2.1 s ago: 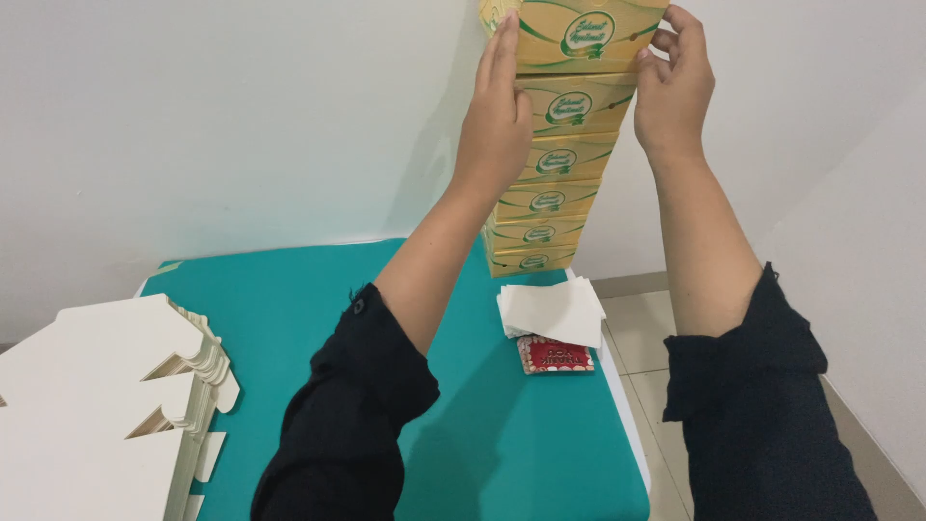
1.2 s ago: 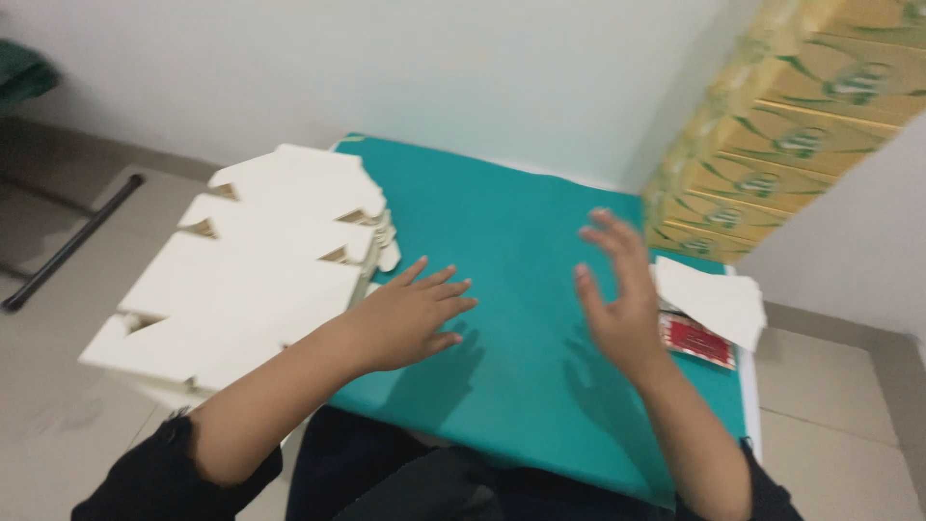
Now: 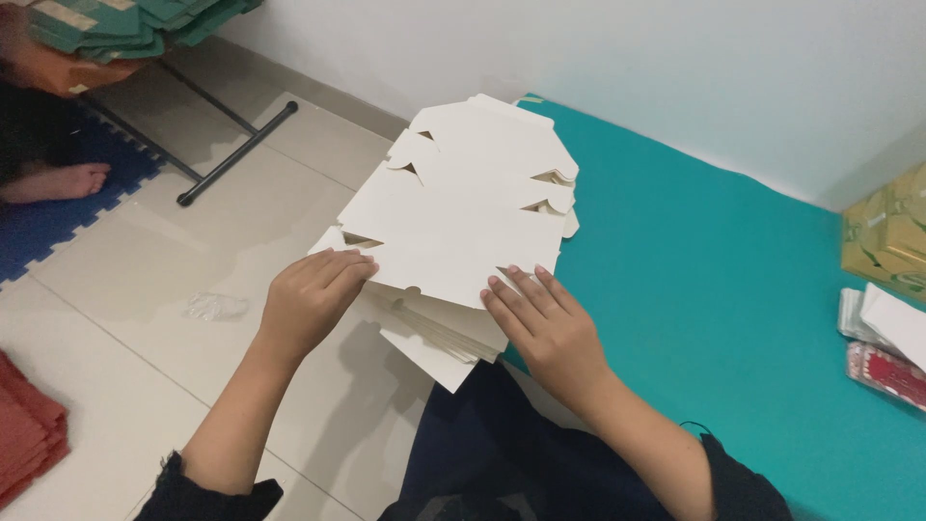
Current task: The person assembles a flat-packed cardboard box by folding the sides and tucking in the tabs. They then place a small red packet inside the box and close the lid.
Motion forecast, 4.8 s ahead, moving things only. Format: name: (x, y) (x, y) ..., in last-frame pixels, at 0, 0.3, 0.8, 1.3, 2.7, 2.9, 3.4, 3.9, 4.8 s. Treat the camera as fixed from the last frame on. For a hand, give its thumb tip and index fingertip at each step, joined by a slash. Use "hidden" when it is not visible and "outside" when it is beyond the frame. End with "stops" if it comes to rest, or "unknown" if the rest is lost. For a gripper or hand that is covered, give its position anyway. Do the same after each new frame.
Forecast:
flat cardboard box blank, white with yellow printed side: (460, 210) (410, 227) (501, 208) (565, 241) (517, 204) (524, 253) (556, 249) (565, 236) (556, 236)
flat white cardboard box blank: hidden (354, 236) (358, 226) (237, 208) (202, 192) (284, 213) stops
left hand: (363, 275)/(370, 270) (402, 329)/(422, 313) (400, 340)/(402, 255) (220, 240)/(269, 190) (248, 268)/(267, 187) (311, 299)/(338, 242) (448, 332)/(423, 269) (498, 319)/(506, 305) (540, 384)/(534, 315)
right hand: (503, 307)/(482, 291) (569, 336)/(539, 326) (650, 300)/(646, 283) (754, 298)/(756, 289) (610, 324)/(597, 284) (579, 358)/(554, 326) (570, 373)/(556, 340) (580, 334)/(581, 314) (540, 360)/(552, 318)

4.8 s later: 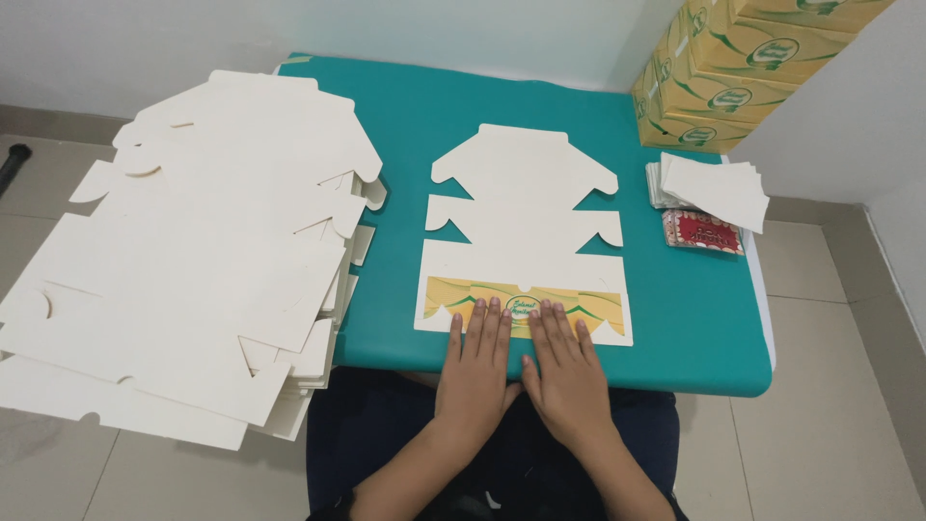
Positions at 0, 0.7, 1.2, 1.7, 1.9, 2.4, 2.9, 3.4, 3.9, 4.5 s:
flat cardboard box blank, white with yellow printed side: (524, 239) (524, 240) (530, 272) (529, 239) (531, 238) (528, 252) (529, 256) (529, 255) (531, 257) (540, 264)
left hand: (526, 380)/(510, 309) (527, 388)/(511, 310) (534, 441)/(524, 364) (549, 361)/(522, 294) (554, 350)/(522, 288) (558, 372)/(522, 304) (547, 389)/(522, 312) (550, 389)/(524, 304) (498, 349)/(451, 307) (464, 306)/(427, 268)
right hand: (523, 358)/(530, 311) (538, 353)/(553, 306) (576, 385)/(558, 358) (577, 238)/(567, 212) (562, 223)/(556, 197) (544, 312)/(536, 289) (541, 322)/(536, 316) (584, 329)/(583, 317) (590, 336)/(585, 323) (597, 333)/(638, 290)

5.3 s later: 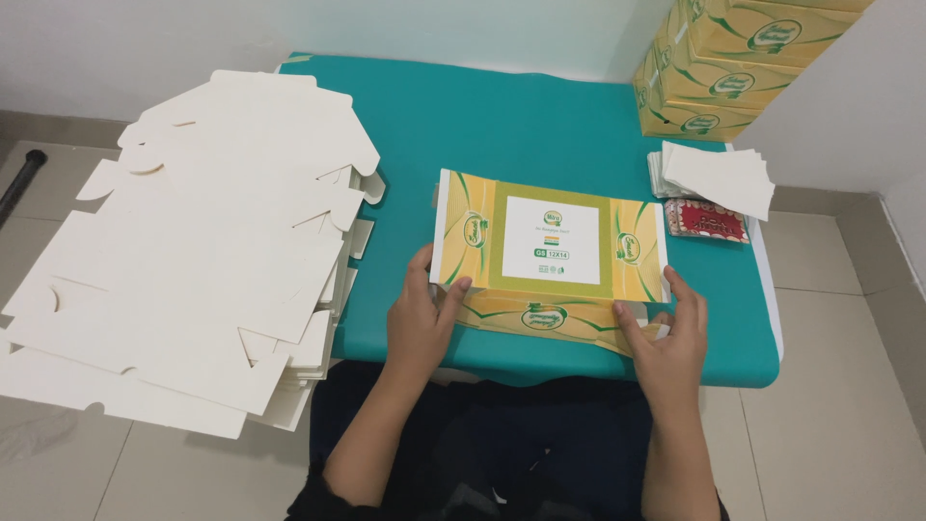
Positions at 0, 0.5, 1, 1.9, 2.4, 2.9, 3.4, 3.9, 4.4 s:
flat cardboard box blank, white with yellow printed side: (550, 253) (543, 253) (538, 262) (539, 260) (539, 255) (608, 202) (556, 283) stops
left hand: (471, 279)/(436, 247) (519, 341)/(503, 295) (528, 398)/(519, 322) (516, 395)/(496, 332) (518, 397)/(498, 330) (519, 401)/(498, 331) (405, 363)/(408, 315) (414, 312)/(387, 280) (438, 368)/(432, 319)
right hand: (618, 306)/(671, 271) (602, 309)/(626, 273) (530, 357)/(522, 323) (582, 369)/(576, 332) (636, 262)/(645, 253) (713, 258)/(717, 245) (540, 372)/(503, 336) (443, 379)/(436, 333) (439, 366)/(431, 322)

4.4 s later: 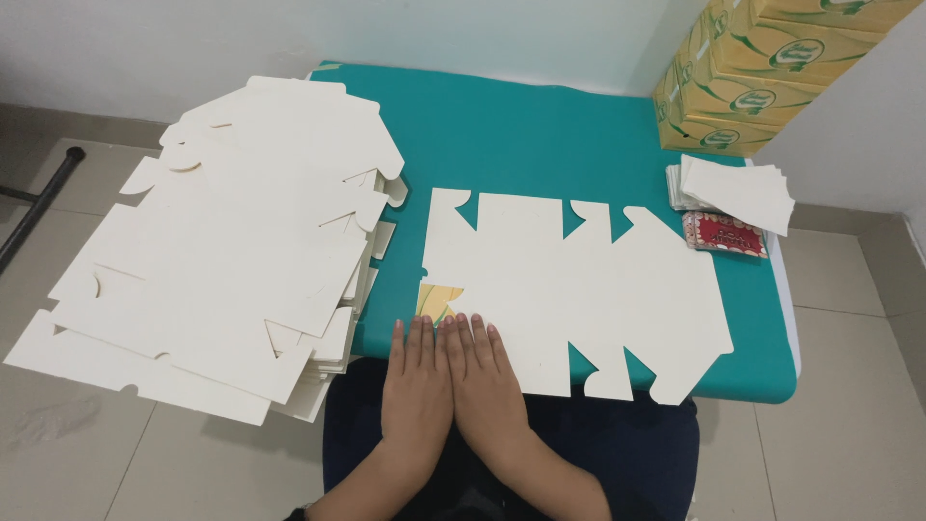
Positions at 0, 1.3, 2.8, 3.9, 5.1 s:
left hand: (451, 370)/(447, 321) (456, 365)/(455, 324) (464, 365)/(472, 323) (502, 406)/(476, 346) (577, 393)/(573, 334)
right hand: (452, 368)/(447, 323) (525, 318)/(538, 289) (483, 352)/(485, 331) (533, 372)/(539, 341) (601, 354)/(606, 324)

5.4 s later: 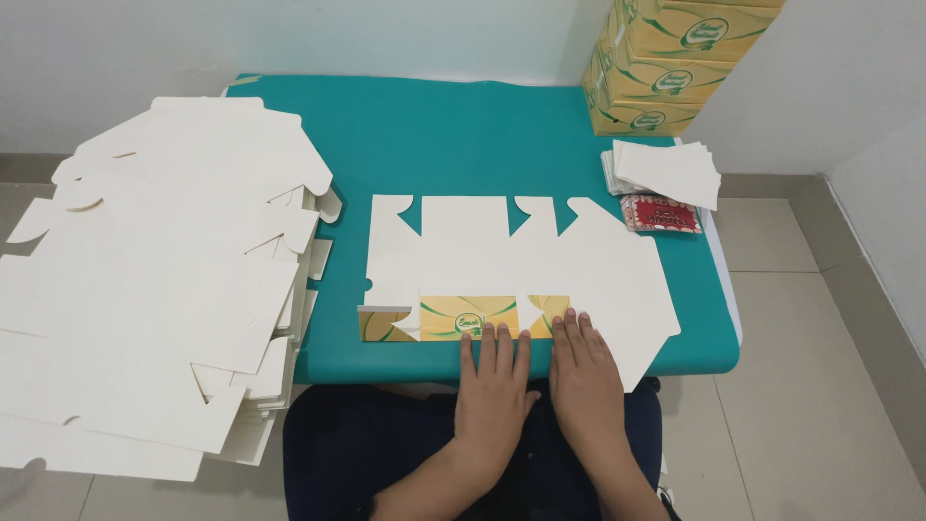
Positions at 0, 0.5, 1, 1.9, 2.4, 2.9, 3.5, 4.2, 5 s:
flat cardboard box blank, white with yellow printed side: (515, 278) (478, 281) (474, 278) (501, 261) (504, 260) (502, 246) (478, 236) (477, 240) (481, 282)
left hand: (537, 394)/(526, 331) (497, 395)/(485, 338) (557, 406)/(550, 336) (562, 388)/(556, 326) (560, 398)/(557, 329) (487, 355)/(469, 315) (434, 378)/(442, 361) (442, 382)/(441, 365) (471, 413)/(488, 390)
right hand: (555, 352)/(556, 320) (579, 402)/(580, 326) (581, 330)/(591, 309) (653, 357)/(631, 330) (652, 367)/(636, 346) (486, 384)/(482, 378) (441, 379)/(440, 360) (539, 353)/(527, 340) (534, 395)/(519, 365)

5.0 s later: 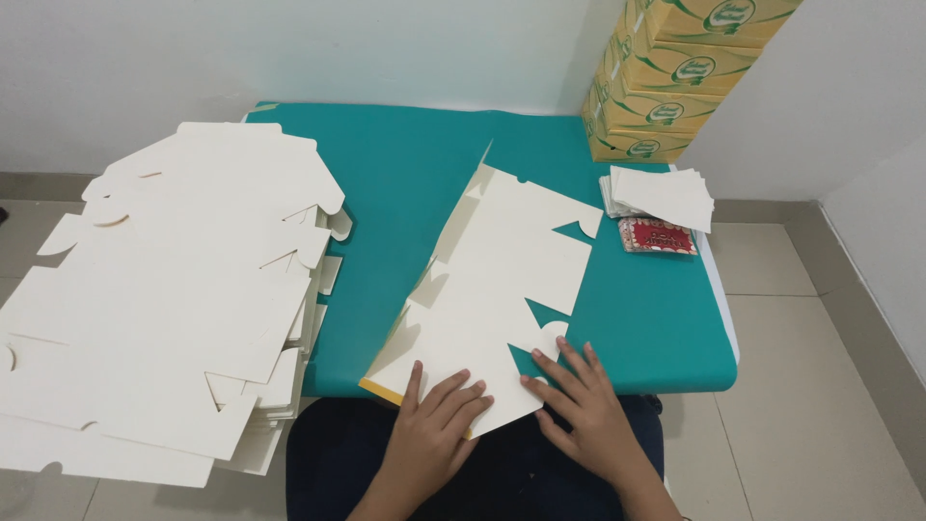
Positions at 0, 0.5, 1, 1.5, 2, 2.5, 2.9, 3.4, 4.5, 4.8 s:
flat cardboard box blank, white with yellow printed side: (485, 297) (485, 301) (504, 307) (510, 308) (506, 306) (506, 307) (504, 309) (503, 308) stops
left hand: (474, 425)/(491, 401) (413, 411)/(421, 375) (403, 384)/(352, 343) (406, 371)/(365, 330) (411, 369)/(380, 331) (412, 367)/(401, 326) (414, 369)/(402, 328) (411, 367)/(399, 326) (444, 372)/(404, 326) (492, 404)/(448, 337)
right hand: (535, 408)/(521, 377) (477, 409)/(468, 392) (418, 344)/(433, 349) (409, 314)/(424, 280) (402, 345)/(392, 336) (429, 347)/(423, 340) (424, 374)/(421, 339) (464, 394)/(455, 342) (477, 341)/(469, 315) (472, 350)/(462, 333)

